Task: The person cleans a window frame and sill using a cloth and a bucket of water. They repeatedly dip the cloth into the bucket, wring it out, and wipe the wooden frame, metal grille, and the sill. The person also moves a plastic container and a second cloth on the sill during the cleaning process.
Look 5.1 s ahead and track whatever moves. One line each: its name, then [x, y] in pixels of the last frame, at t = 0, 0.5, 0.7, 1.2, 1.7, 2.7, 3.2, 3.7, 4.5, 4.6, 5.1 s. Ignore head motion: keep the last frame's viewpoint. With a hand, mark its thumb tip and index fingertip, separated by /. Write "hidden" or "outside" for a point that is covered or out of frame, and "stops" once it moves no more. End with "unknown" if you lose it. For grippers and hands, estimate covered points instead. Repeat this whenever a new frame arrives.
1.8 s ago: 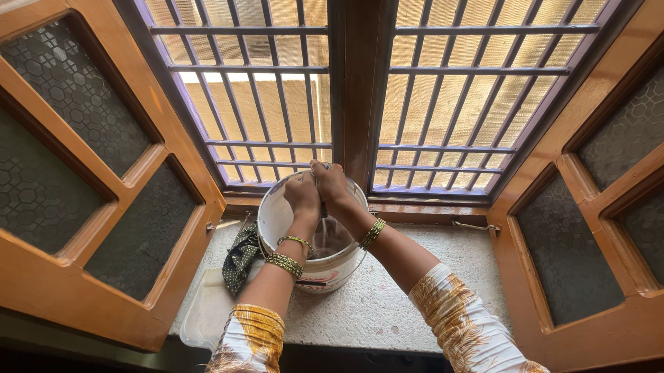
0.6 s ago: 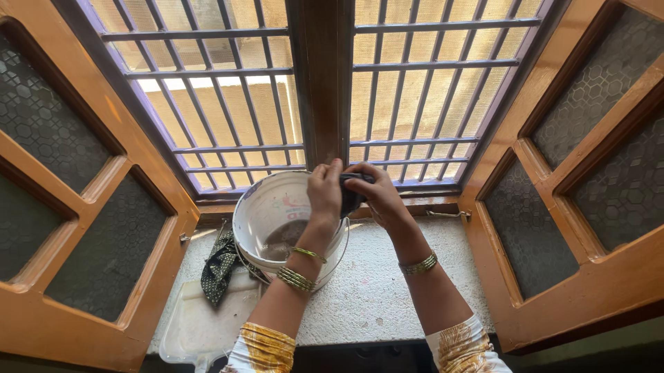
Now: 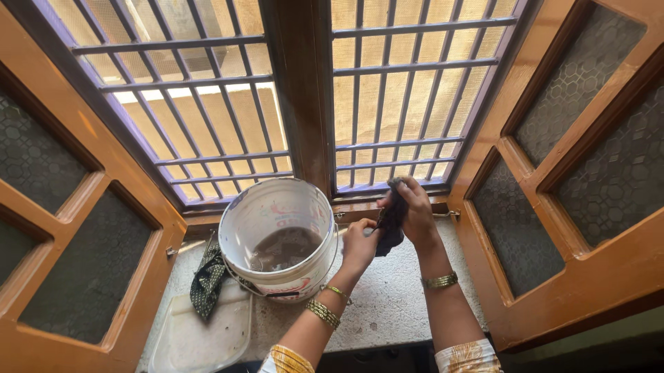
dark grey cloth: [391, 220] [370, 230] [356, 171] [337, 155] [345, 201] [353, 215] [341, 227] [349, 230] [367, 241] [366, 241] [372, 246]
left hand: [380, 229]/[373, 225] [353, 217]/[355, 216] [355, 233]/[344, 226] [366, 268]/[343, 238] [367, 269]/[343, 237] [367, 272]/[348, 246] [366, 271]/[349, 247] [365, 267]/[354, 252] [362, 260]/[348, 241] [357, 256]/[348, 241] [352, 234]/[353, 235]
right hand: [401, 184]/[395, 185] [373, 213]/[378, 202] [358, 157]/[369, 151] [332, 175]/[329, 158] [342, 214]/[337, 208] [361, 197]/[364, 190] [331, 208]/[330, 203] [354, 227]/[349, 215] [364, 255]/[364, 240] [364, 255]/[364, 241] [350, 270]/[351, 253]

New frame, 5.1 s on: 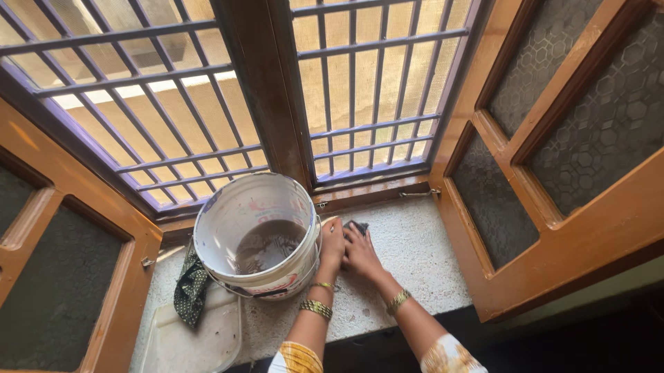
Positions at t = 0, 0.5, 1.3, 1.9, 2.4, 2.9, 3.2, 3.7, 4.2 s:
dark grey cloth: [357, 231] [397, 247] [402, 221] [387, 268] [350, 286] [438, 276] [383, 292] [406, 227] [423, 204]
left hand: [336, 221]/[338, 222] [351, 238]/[346, 232] [352, 243]/[345, 230] [356, 241]/[343, 228] [358, 242]/[343, 229] [365, 249]/[344, 230] [365, 246]/[346, 231] [367, 254]/[343, 229] [369, 259]/[344, 228]
right hand: [337, 258]/[336, 240] [391, 250]/[393, 230] [383, 224]/[392, 207] [374, 287]/[376, 262] [340, 316]/[343, 287] [411, 287]/[423, 266] [374, 315]/[377, 289] [383, 239]/[395, 222] [402, 222]/[410, 202]

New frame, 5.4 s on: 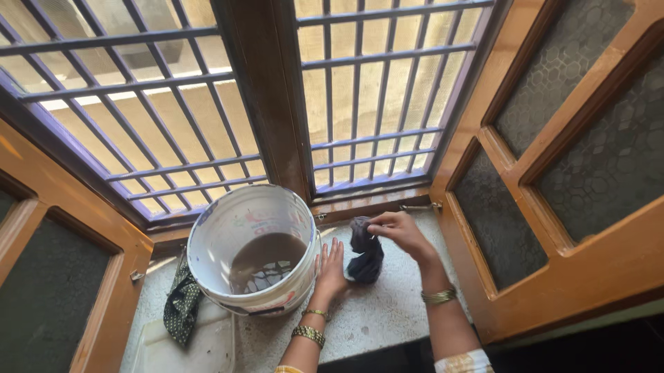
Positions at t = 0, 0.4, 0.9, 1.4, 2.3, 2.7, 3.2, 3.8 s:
dark grey cloth: [364, 252] [362, 240] [356, 248] [366, 249] [364, 251] [352, 248] [355, 253] [349, 244]
right hand: [370, 230]/[370, 223] [356, 180]/[359, 177] [344, 197]/[333, 191] [322, 207]/[314, 184] [326, 204]/[317, 184] [342, 192]/[339, 182] [346, 197]/[339, 188] [327, 174]/[325, 165]

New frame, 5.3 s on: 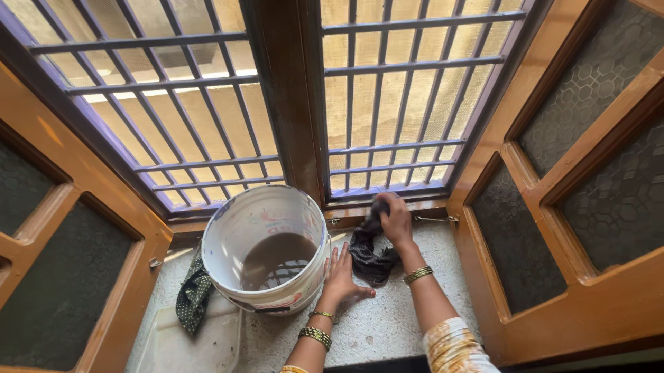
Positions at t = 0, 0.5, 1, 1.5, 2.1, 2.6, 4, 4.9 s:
dark grey cloth: [370, 249] [367, 248] [383, 245] [382, 251] [395, 242] [401, 235] [398, 240] [403, 215]
left hand: [372, 298]/[345, 249] [373, 299]/[346, 249] [374, 301]/[348, 246] [374, 299]/[348, 244] [374, 299]/[348, 244] [381, 230]/[369, 188] [380, 229]/[369, 183] [375, 219]/[371, 186]
right hand: [381, 207]/[379, 194] [369, 210]/[363, 198] [387, 193]/[397, 180] [399, 211]/[398, 201] [421, 191]/[424, 170] [418, 203]/[413, 186] [425, 192]/[434, 180] [394, 224]/[398, 205]

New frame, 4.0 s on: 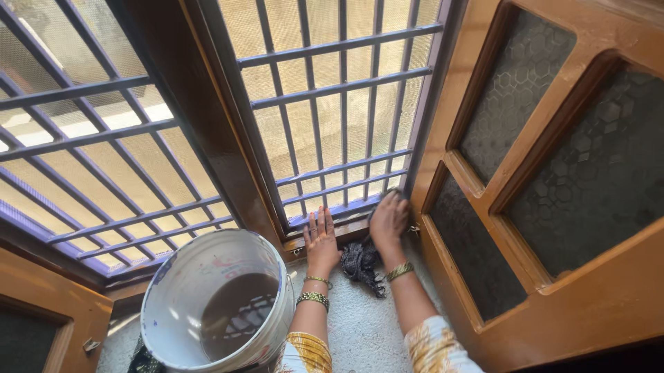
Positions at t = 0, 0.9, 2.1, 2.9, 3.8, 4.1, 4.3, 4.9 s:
dark grey cloth: [363, 259] [363, 234] [343, 325] [357, 315] [361, 325] [331, 304] [302, 307] [291, 323]
left hand: [343, 252]/[324, 207] [336, 242]/[326, 210] [324, 312]/[310, 301] [347, 324]/[336, 308] [333, 319]/[325, 308] [317, 340]/[309, 327] [307, 347]/[299, 336] outside
right hand: [382, 206]/[388, 192] [356, 244]/[357, 224] [333, 339]/[328, 321] [366, 297]/[364, 284] [348, 319]/[353, 305] [337, 288]/[330, 267] [303, 275]/[295, 261] [277, 290]/[282, 265]

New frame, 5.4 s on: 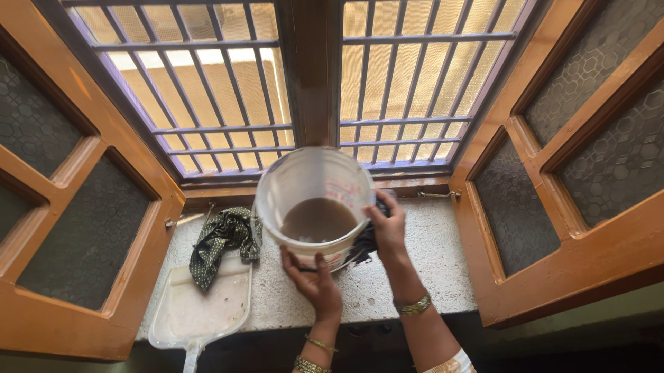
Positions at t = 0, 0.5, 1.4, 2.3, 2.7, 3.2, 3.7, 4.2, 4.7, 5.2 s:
dark grey cloth: [365, 238] [437, 244] [360, 224] [316, 266] stops
white plastic bucket: [315, 207] [397, 202] stops
green dotted cloth: [223, 241] [223, 241] [223, 241] [229, 234] [302, 218] [299, 221] [274, 211] [267, 215] [259, 224] [269, 218]
translucent plastic dustpan: [202, 304] [202, 304] [202, 304] [202, 304] [202, 304] [202, 304] [202, 304] [202, 293] [201, 289] [224, 278]
left hand: [320, 255]/[284, 244] [386, 246]/[354, 224] [326, 240]/[322, 230] [258, 229]/[237, 206] [300, 213]/[301, 210] [278, 233]/[269, 230] [219, 273]/[202, 269] [196, 290]/[179, 286] [197, 315]/[170, 306] [192, 300]/[174, 291]
right hand: [366, 207]/[371, 190] [444, 214]/[452, 202] [346, 236]/[367, 218] [300, 239]/[303, 222] [297, 234]/[299, 203] [320, 222]/[308, 205] [297, 226]/[277, 210] [299, 228]/[278, 207] [284, 236]/[264, 219] [292, 231]/[275, 212]

